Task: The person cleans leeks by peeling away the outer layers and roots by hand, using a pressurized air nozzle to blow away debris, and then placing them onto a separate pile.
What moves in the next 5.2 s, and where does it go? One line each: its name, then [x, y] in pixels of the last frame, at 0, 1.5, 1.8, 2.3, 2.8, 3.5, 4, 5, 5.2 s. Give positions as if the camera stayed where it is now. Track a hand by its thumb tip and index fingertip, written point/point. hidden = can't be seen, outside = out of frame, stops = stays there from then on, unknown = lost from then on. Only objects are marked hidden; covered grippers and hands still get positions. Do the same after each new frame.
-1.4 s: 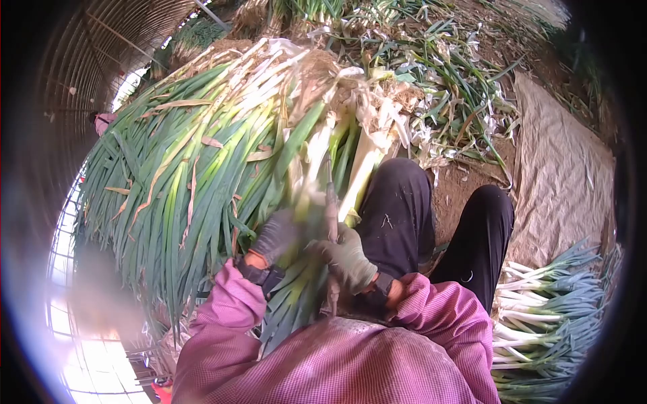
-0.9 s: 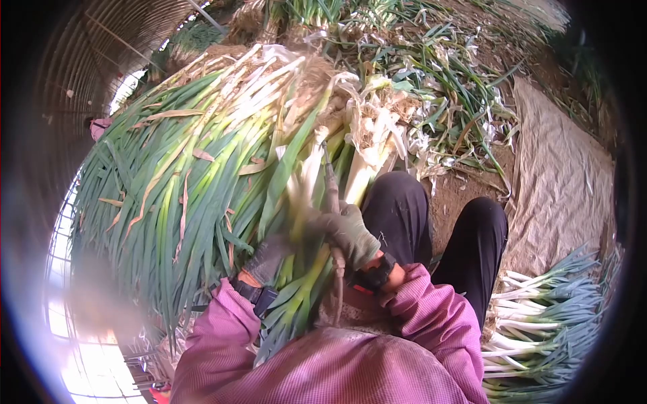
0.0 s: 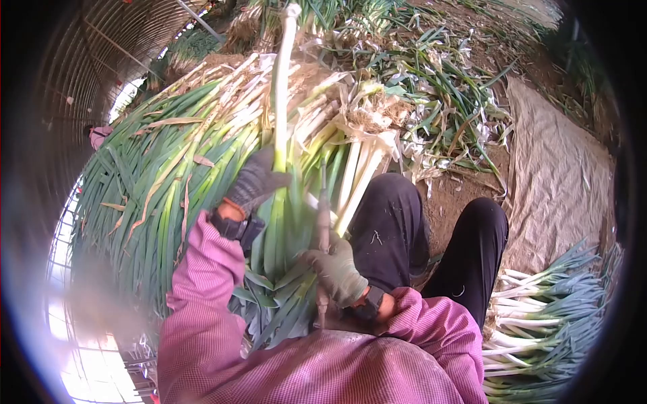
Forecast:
air nozzle with hose: [323, 222] [330, 227] [329, 227] [321, 228] [324, 208] [322, 222] [322, 236] [325, 217] [339, 206]
long white-stemmed leek: [280, 151] [346, 225] [346, 225] [346, 225] hidden hidden hidden hidden hidden
leek with broad loose leaves: [306, 151] [301, 158] [311, 169] [303, 149] [297, 68] hidden hidden hidden hidden
slender leek: hidden hidden hidden hidden hidden [301, 169] [288, 178] [285, 195] [288, 188]
left hand: [290, 177]/[282, 157] [312, 185]/[301, 181] [313, 187]/[300, 177] [296, 169]/[295, 161] [280, 38]/[291, 39] [286, 215]/[281, 194] [272, 206]/[264, 187] [285, 221]/[285, 214] [289, 210]/[287, 202]
right hand: [300, 254]/[308, 241] [310, 259]/[312, 248] [308, 261]/[317, 252] [303, 262]/[314, 251] [315, 223]/[308, 212] [305, 253]/[307, 246] [307, 272]/[310, 263] [307, 245]/[308, 238] [323, 232]/[321, 228]

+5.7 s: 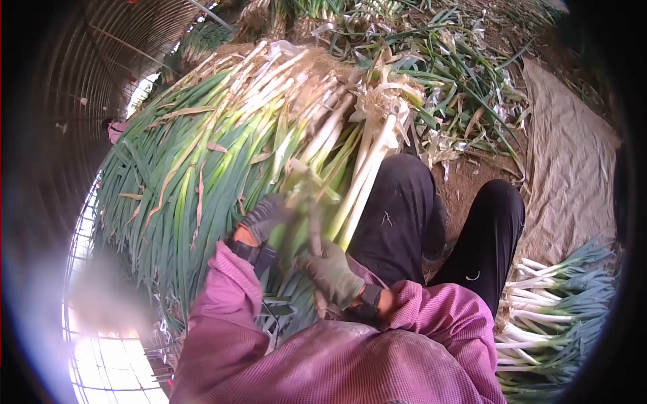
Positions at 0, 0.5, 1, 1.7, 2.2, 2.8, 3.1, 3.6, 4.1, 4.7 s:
air nozzle with hose: [314, 227] [333, 214] [337, 207] [332, 204] [328, 199] [337, 191] [337, 198] [307, 236] [313, 230] [313, 226]
slender leek: [298, 187] [307, 185] [301, 216] [305, 202] [299, 213] [298, 218] [328, 197] [330, 225] [330, 225] hidden
thick leek: hidden hidden hidden hidden hidden hidden hidden [285, 191] [295, 189] [312, 178]
left hand: [298, 212]/[292, 207] [314, 193]/[301, 178] [285, 257]/[278, 243] [306, 223]/[299, 215] [301, 220]/[297, 218] [300, 230]/[297, 224] [320, 233]/[320, 226] [285, 219]/[286, 213] [291, 206]/[284, 200] [311, 195]/[302, 184]
right hand: [299, 256]/[307, 248] [313, 248]/[318, 239] [316, 236]/[321, 230] [313, 238]/[317, 230] [315, 229]/[318, 215] [324, 218]/[324, 214] [321, 236]/[324, 220] [295, 271]/[301, 261] [297, 263]/[304, 253] [299, 262]/[311, 251]

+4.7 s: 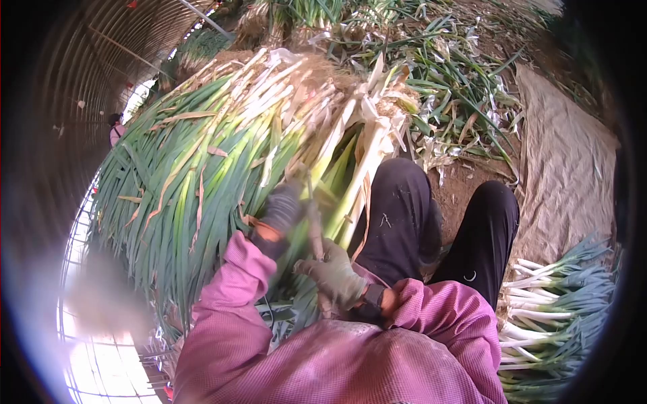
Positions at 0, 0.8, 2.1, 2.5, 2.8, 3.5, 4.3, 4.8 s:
air nozzle with hose: [314, 227] [325, 205] [322, 221] [316, 213] [312, 208] [315, 224] [314, 219] [308, 224]
thick leek: [311, 182] [293, 231] [283, 194] [272, 233] [278, 240] [318, 233] stops
leek with pale stem: hidden hidden hidden hidden hidden [284, 186] [223, 219] hidden
left hand: [311, 199]/[302, 188] [289, 272]/[282, 252] [292, 200]/[291, 199] [274, 259]/[282, 263] [276, 266]/[290, 270] [286, 196]/[285, 185] [230, 255]/[213, 233] [300, 193]/[285, 182]
right hand: [301, 262]/[312, 251] [307, 233]/[312, 226] [303, 255]/[310, 241] [301, 246]/[305, 237] [299, 237]/[304, 232] [299, 259]/[306, 252] [297, 252]/[304, 244] [293, 256]/[300, 248]

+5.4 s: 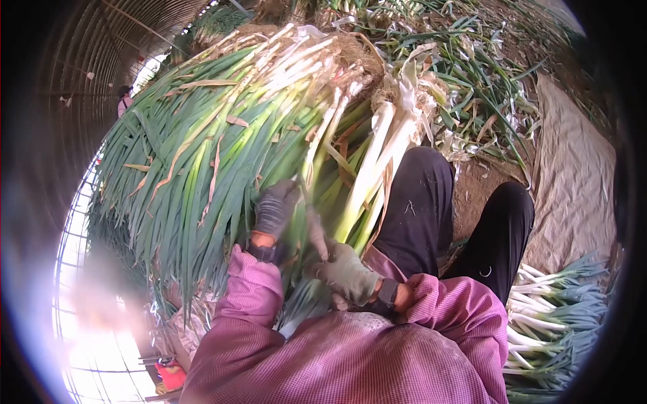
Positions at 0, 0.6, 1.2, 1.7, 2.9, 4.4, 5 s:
air nozzle with hose: [315, 230] [316, 234] [313, 239] [322, 229] [320, 214] stops
thin curved leek: [307, 167] [307, 167] [307, 167] [301, 178] [289, 208] [272, 257] [233, 226]
left hand: [299, 192]/[296, 184] [284, 123]/[277, 114] [283, 195]/[278, 185] [299, 194]/[292, 191] [301, 248]/[293, 228] [299, 280]/[287, 264] [251, 235]/[236, 221]
right hand: [312, 263]/[318, 251] [311, 271]/[315, 258] [309, 271]/[310, 267] [313, 263]/[315, 252] [306, 244]/[312, 233] [295, 234]/[303, 233] [304, 243]/[309, 243]

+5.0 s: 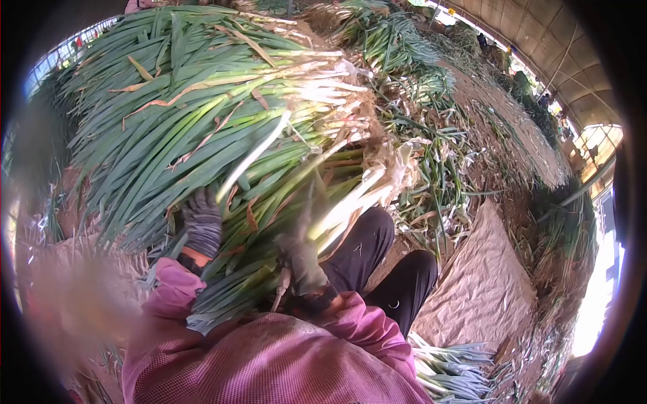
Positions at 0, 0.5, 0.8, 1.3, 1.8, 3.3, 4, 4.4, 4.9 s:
air nozzle with hose: [302, 222] [303, 225] [298, 226] [305, 228] [306, 205] [339, 199] [337, 211] [388, 249] hidden
thin curved leek: [224, 192] [230, 202] [234, 209] [241, 223] [241, 223] [241, 223] [241, 223] [229, 237] [197, 257]
thin yellow-green leek: [291, 184] [294, 179] [290, 195] [275, 208] [281, 212] [292, 217] [295, 225] [290, 233] hidden
left hand: [213, 207]/[207, 186] [283, 199]/[279, 188] [284, 211]/[277, 201] [270, 223]/[265, 212] [278, 227]/[273, 206] [286, 234]/[287, 216] [283, 236]/[286, 218] [235, 239]/[232, 229] [223, 263]/[221, 251]
right hand: [279, 239]/[281, 242] [278, 244]/[279, 243] [278, 243]/[281, 237] [277, 246]/[282, 241] [287, 203]/[288, 209] [318, 214]/[317, 217] [314, 236]/[317, 228] [394, 234]/[388, 233] [393, 224]/[406, 212]

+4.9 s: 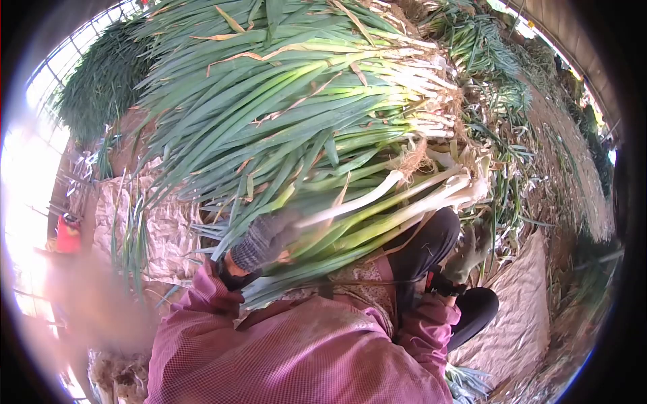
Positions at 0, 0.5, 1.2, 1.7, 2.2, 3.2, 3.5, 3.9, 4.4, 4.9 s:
thin curved leek: [298, 224] [199, 244] hidden hidden hidden hidden hidden hidden hidden hidden
bunch of peeled leeks: [379, 224] [379, 224] [379, 224] [392, 209] [378, 224] [377, 196] [382, 214] [379, 214] [365, 216] [361, 232]
peeled leek skins: hidden hidden hidden [475, 181] [492, 211] [498, 221] [499, 230] [496, 216] [497, 235] [476, 250]
left hand: [297, 231]/[297, 218] [235, 250]/[232, 233] [183, 150]/[176, 136] [390, 234]/[394, 206] [381, 252]/[386, 234] [393, 244]/[395, 233] [405, 261]/[405, 249] [390, 257]/[390, 243] [368, 260]/[367, 237] [369, 263]/[369, 241]
right hand: [466, 230]/[478, 221] [520, 205]/[521, 196] [462, 245]/[464, 241] [454, 204]/[462, 196] [504, 218]/[493, 219] [488, 220]/[499, 206] [482, 237]/[484, 228] [491, 225]/[500, 213] [508, 230]/[513, 227] [508, 227]/[507, 225]

